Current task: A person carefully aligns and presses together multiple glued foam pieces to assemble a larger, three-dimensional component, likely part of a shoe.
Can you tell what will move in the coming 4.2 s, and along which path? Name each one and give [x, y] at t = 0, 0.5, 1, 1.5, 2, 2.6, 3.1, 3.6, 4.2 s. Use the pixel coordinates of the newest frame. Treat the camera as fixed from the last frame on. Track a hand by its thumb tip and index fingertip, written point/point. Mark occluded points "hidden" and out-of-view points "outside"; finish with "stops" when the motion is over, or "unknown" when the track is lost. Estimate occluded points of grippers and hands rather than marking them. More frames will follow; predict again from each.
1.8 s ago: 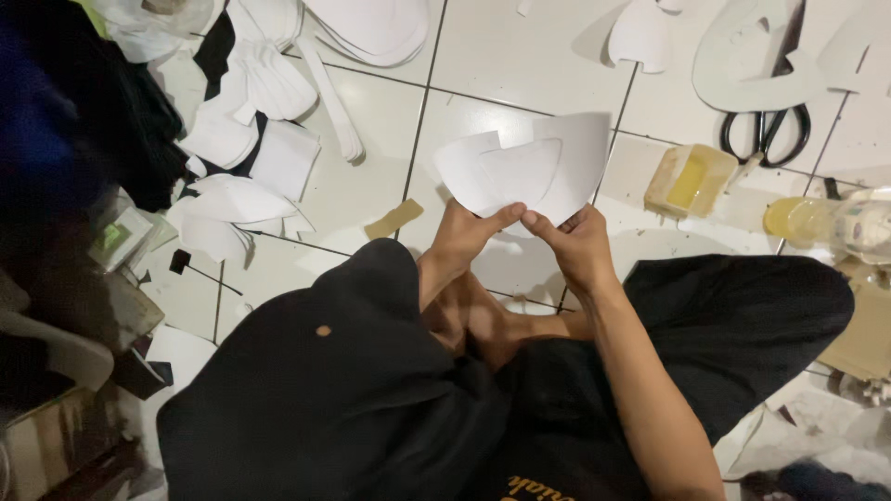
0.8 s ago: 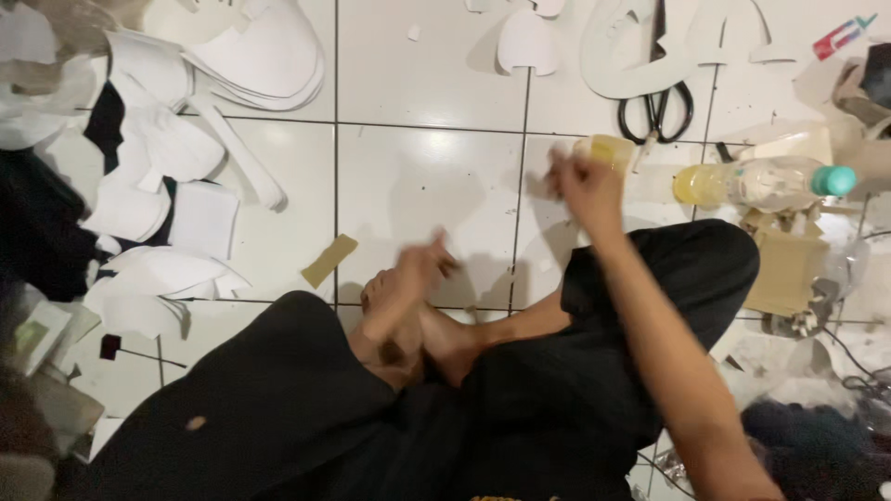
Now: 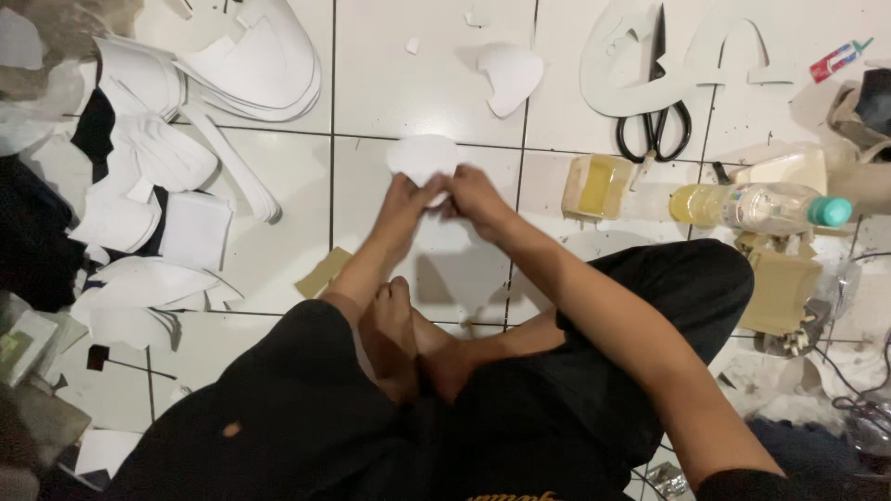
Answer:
U-shaped white foam piece: [626, 81] [615, 54] [538, 142] [450, 241] [442, 213] [441, 210] [441, 204] [442, 204] [434, 209]
small rounded white foam insert: [422, 157] [440, 213] [449, 204] [425, 221] stops
left hand: [438, 183]/[414, 173] [434, 217]/[439, 186] [441, 214]/[440, 191] [450, 276]/[440, 257] [434, 240]/[421, 236] [432, 232]/[423, 238] [432, 230]/[423, 230] [432, 231]/[419, 225] [430, 236]/[385, 210]
right hand: [437, 182]/[443, 184] [585, 110]/[616, 77] unknown

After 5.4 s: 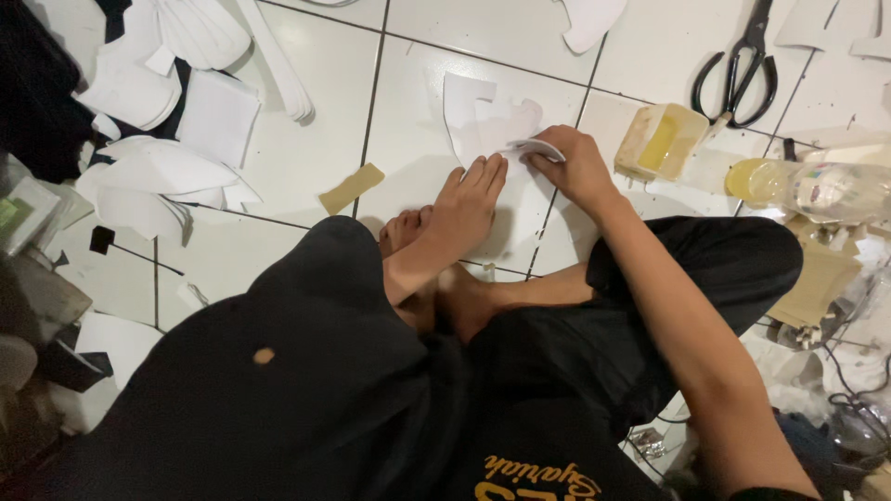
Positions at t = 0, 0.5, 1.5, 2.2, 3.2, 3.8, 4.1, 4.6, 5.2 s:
U-shaped white foam piece: [490, 132] [498, 123] [496, 113] [494, 108] [488, 123] [494, 125] stops
small rounded white foam insert: [507, 122] [507, 122] [500, 108] [497, 108] [481, 144] [487, 144] stops
left hand: [491, 211]/[506, 172] [509, 195]/[515, 159] [497, 161]/[528, 128] [490, 169]/[530, 129] [482, 183]/[504, 167] [475, 171]/[496, 141] [473, 167]/[498, 136] [483, 171]/[498, 136] [480, 182]/[518, 159]
right hand: [529, 165]/[527, 156] [536, 148]/[545, 137] [538, 129]/[546, 107] [524, 107]/[545, 102] [514, 133]/[525, 140] [513, 141]/[526, 140] [516, 145]/[534, 138] [520, 139]/[530, 142] [524, 168]/[546, 153]

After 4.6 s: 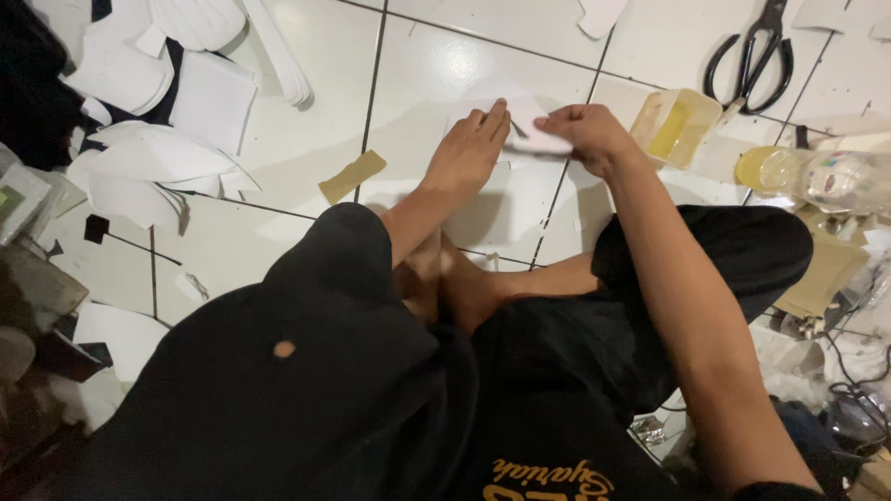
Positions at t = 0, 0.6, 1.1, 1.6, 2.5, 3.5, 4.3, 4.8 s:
U-shaped white foam piece: [508, 114] [505, 109] [510, 110] [508, 107] [513, 113] [538, 112] [500, 236] outside
small rounded white foam insert: [501, 136] [498, 134] [503, 134] [503, 132] [506, 140] [532, 149] [502, 243] outside
left hand: [492, 158]/[508, 122] [489, 169]/[529, 146] [499, 157]/[527, 152] [530, 162]/[531, 147] [493, 133]/[479, 123] [527, 161]/[505, 157] [514, 206]/[510, 160] outside
right hand: [532, 125]/[541, 127] [535, 155]/[557, 140] [541, 167]/[557, 160] [539, 165]/[561, 158] [527, 158]/[546, 149] [561, 172]/[573, 175] [544, 251]/[543, 221] [717, 134]/[711, 131]

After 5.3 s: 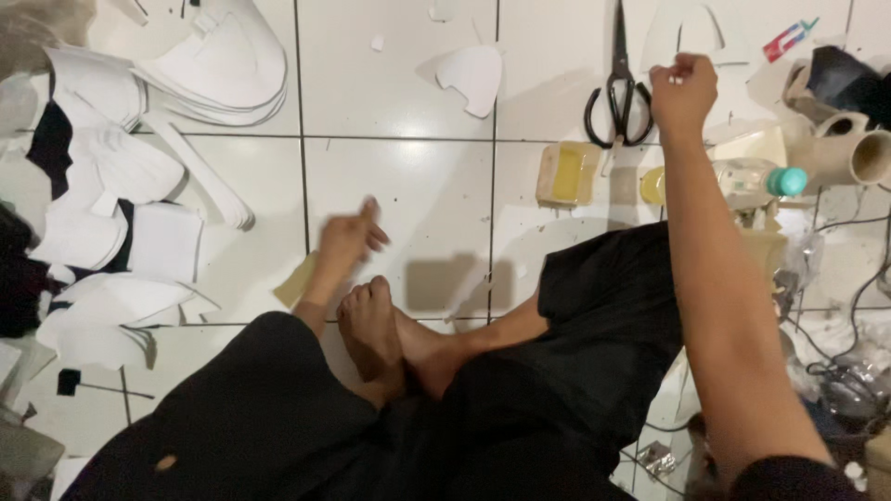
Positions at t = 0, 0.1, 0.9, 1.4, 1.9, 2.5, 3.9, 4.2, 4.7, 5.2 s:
U-shaped white foam piece: [696, 31] [698, 30] [374, 177] [302, 227] [323, 230] [425, 245] [415, 220] [412, 218] [416, 218] [423, 218]
small rounded white foam insert: [472, 78] [472, 78] [472, 78] [455, 86] [437, 201] [410, 221] stops
left hand: [371, 210]/[384, 241] [390, 230]/[402, 260] [364, 200]/[364, 170] [324, 254]/[321, 231] [351, 266]/[338, 208] [397, 242]/[387, 242] [410, 244]/[385, 234] [406, 240]/[380, 228] [406, 239]/[382, 215] [407, 239]/[367, 208]
right hand: [660, 72]/[677, 60] [665, 52]/[695, 36] [397, 161]/[383, 129] [471, 94]/[464, 65] [430, 224]/[447, 189] [436, 269]/[445, 257] [446, 241]/[460, 236] stops

